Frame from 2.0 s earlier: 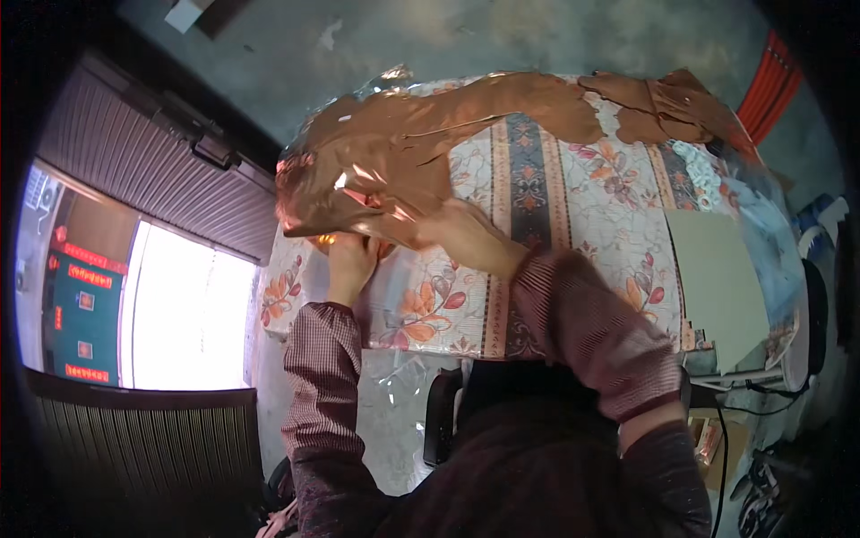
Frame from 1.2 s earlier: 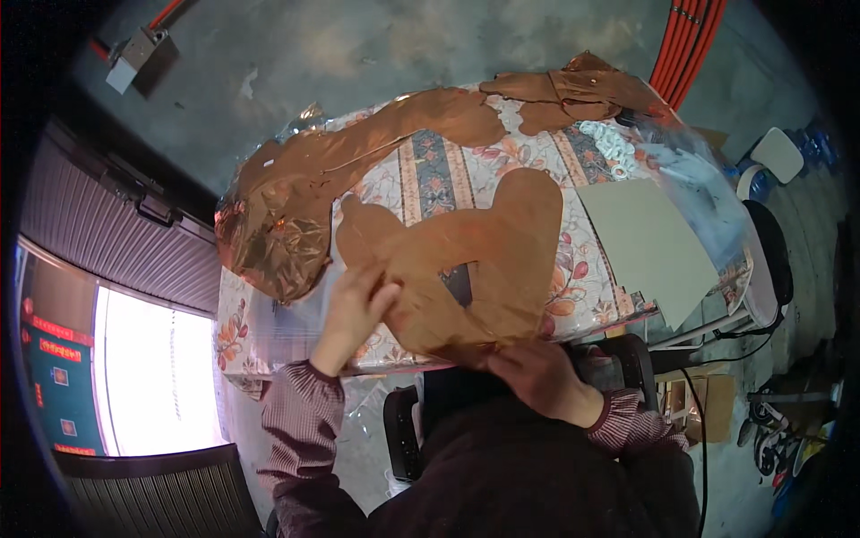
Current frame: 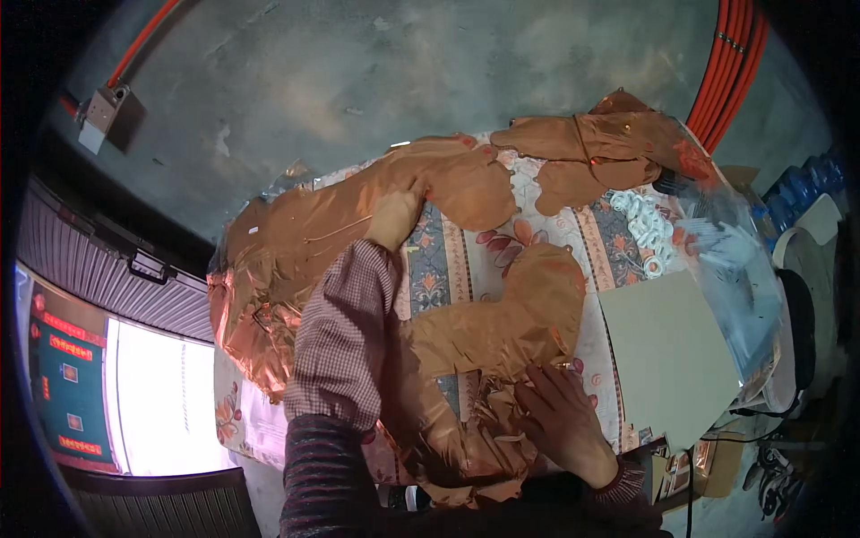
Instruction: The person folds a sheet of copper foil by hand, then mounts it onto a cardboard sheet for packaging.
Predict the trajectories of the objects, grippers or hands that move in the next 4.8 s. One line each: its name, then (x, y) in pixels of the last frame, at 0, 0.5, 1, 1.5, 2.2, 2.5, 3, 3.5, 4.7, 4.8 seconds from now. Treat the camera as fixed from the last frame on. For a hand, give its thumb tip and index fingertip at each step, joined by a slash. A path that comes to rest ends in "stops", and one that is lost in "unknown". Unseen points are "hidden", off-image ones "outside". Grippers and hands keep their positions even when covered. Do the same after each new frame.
long copper foil balloon: (411, 168) (407, 164) (397, 170) (379, 185) (385, 184) (390, 181) (376, 179) (396, 178) (362, 197) (359, 198)
left hand: (414, 197)/(421, 176) (398, 187)/(397, 178) (386, 197)/(380, 177) (311, 217)/(312, 205) (333, 187)/(326, 184) (344, 181)/(335, 181) (343, 190)/(340, 188) (317, 219)/(318, 205) (342, 202)/(345, 193) (340, 202)/(344, 194)
right hand: (523, 422)/(525, 387) (523, 427)/(524, 391) (523, 424)/(524, 390) (526, 425)/(525, 389) (540, 423)/(533, 385) (583, 314)/(578, 281) (356, 208)/(366, 194) (439, 116)/(435, 117) (358, 196)/(361, 188) (359, 202)/(359, 190)

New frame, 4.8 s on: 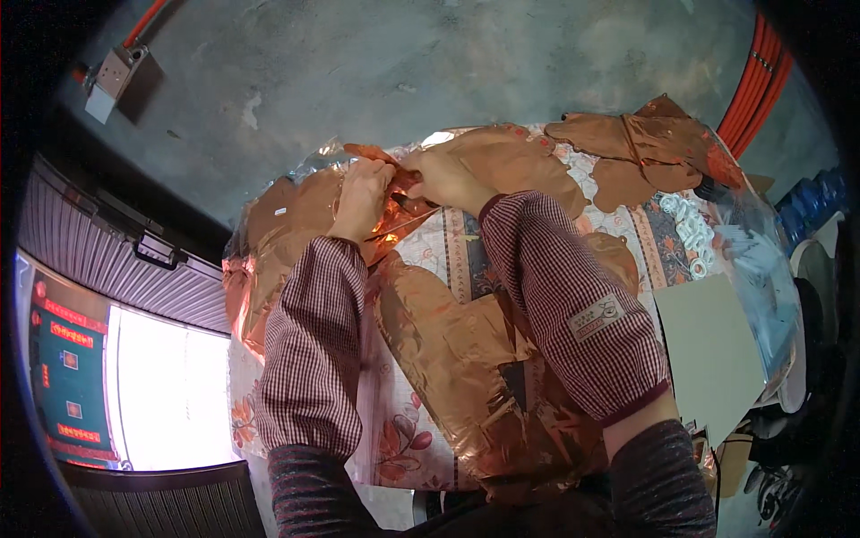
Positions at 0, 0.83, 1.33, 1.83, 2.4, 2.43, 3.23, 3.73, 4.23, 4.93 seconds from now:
long copper foil balloon: (406, 182) (415, 172) (409, 191) (431, 173) (433, 178) (433, 178) (466, 156) (444, 160) (457, 156) (460, 151)
left hand: (386, 184)/(391, 176) (369, 197)/(380, 174) (387, 193)/(400, 165) (384, 199)/(380, 169) (411, 155)/(417, 139) (414, 154)/(420, 140) (452, 188)/(463, 162) (495, 204)/(494, 174) (491, 203)/(485, 179) (492, 196)/(494, 173)
right hand: (407, 186)/(406, 173) (442, 156)/(440, 149) (413, 190)/(414, 182) (467, 128)/(473, 133) (443, 171)/(438, 154) (446, 171)/(441, 154) (472, 153)/(467, 142) (470, 157)/(466, 148) (507, 166)/(495, 153) (505, 171)/(507, 164)

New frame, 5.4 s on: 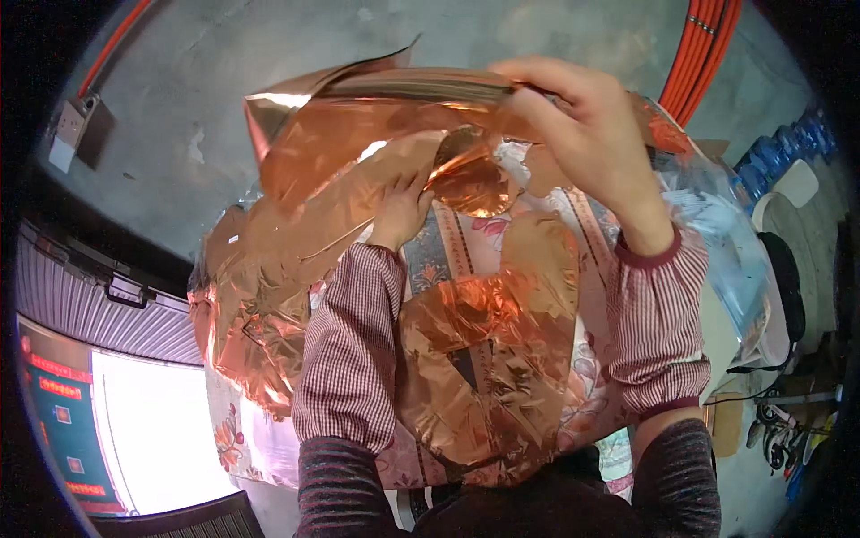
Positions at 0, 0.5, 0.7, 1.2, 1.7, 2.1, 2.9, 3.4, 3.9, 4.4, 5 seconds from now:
long copper foil balloon: (390, 118) (467, 299) (456, 336) (515, 373) (498, 339) (507, 353) (516, 382) (516, 387) (521, 379) (524, 375) (518, 411)
left hand: (434, 194)/(429, 172) (424, 244)/(447, 230) (398, 373)/(456, 349) (486, 424)/(484, 400) (452, 382)/(462, 380) (462, 369)/(465, 367) (484, 482)/(484, 452) (504, 441)/(497, 432) (504, 434)/(499, 413) (497, 439)/(497, 432) (483, 504)/(463, 478)
right hand: (516, 98)/(494, 75) (556, 230)/(542, 218) (542, 237)/(532, 221) (531, 267)/(519, 251) (535, 282)/(523, 264) (530, 474)/(528, 453) (576, 434)/(573, 430) (562, 430)/(562, 423) (583, 399)/(576, 391) (597, 377)/(592, 369) (557, 471)/(545, 452)

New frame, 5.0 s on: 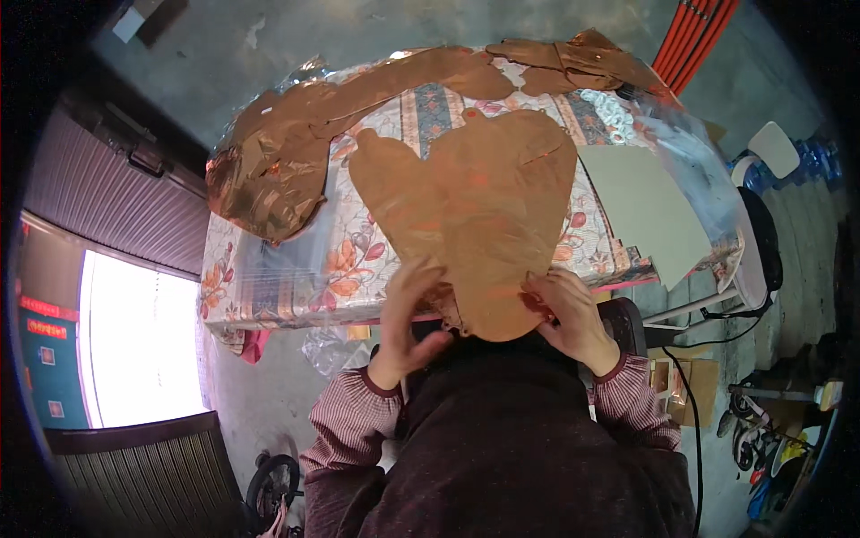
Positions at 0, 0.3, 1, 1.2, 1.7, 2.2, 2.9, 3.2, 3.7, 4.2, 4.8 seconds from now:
long copper foil balloon: (501, 222) (497, 221) (495, 216) (495, 217) (491, 213) (492, 211) (492, 211) (489, 209) (489, 209) (482, 203) (482, 203)
left hand: (463, 328)/(446, 280) (424, 282)/(415, 246) (438, 226)/(428, 190) (441, 226)/(430, 190) (441, 228)/(430, 194) (443, 221)/(432, 181) (448, 223)/(431, 181) (447, 224)/(432, 182) (447, 224)/(433, 183) (446, 217)/(432, 177) (434, 230)/(427, 185)
right hand: (538, 320)/(526, 273) (528, 305)/(520, 288) (520, 295)/(513, 280) (514, 305)/(508, 290) (512, 306)/(506, 293) (509, 303)/(506, 291) (503, 308)/(498, 296) (505, 307)/(500, 295) (506, 306)/(501, 293) (507, 312)/(503, 293) (561, 85)/(562, 80)

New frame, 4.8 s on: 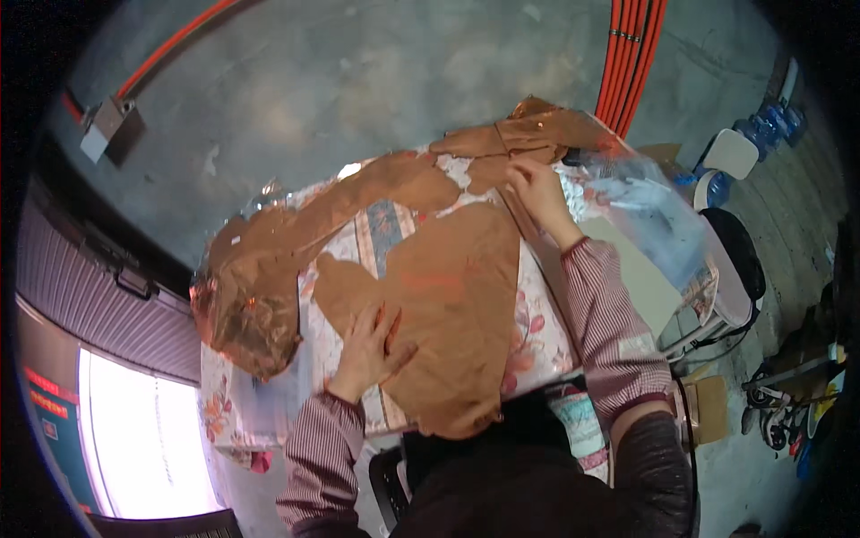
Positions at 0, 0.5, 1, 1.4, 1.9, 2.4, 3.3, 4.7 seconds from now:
copper foil balloon with valve tab: (524, 134) (536, 121) (549, 125) (572, 125) (408, 268) (447, 316) (453, 331) (453, 323)
right hand: (512, 177)/(512, 170) (510, 136)/(519, 140) (523, 134)/(521, 139) (526, 105)/(528, 102) (471, 283)/(447, 272) (509, 386)/(483, 355) (506, 423)/(494, 388) unknown

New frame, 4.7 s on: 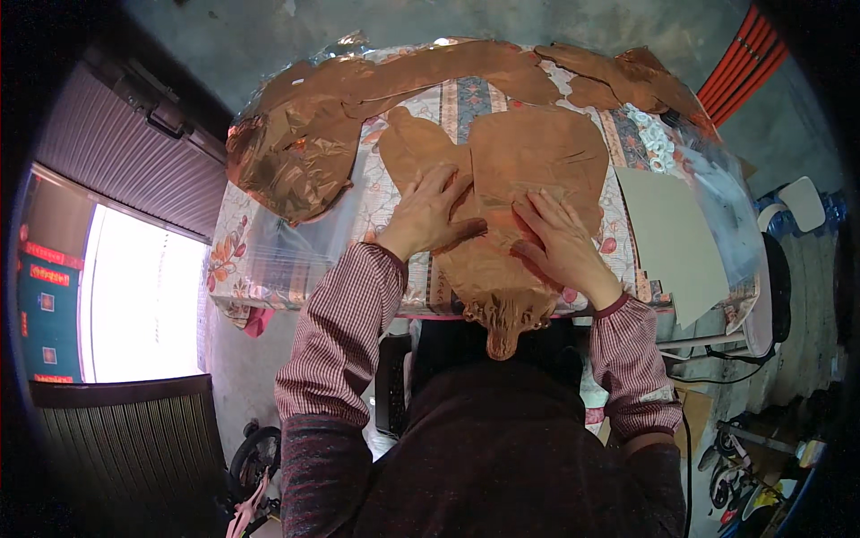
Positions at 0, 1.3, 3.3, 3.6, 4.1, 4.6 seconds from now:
long copper foil balloon: (576, 168) (576, 168) (518, 155) (516, 156) (500, 148) (500, 148)
copper foil balloon with valve tab: (505, 222) (505, 222) (493, 235) stops
left hand: (476, 227)/(466, 175) (473, 226)/(472, 183) (475, 225)/(469, 183) (475, 224)/(470, 183) (473, 226)/(472, 185) (458, 217)/(456, 178)

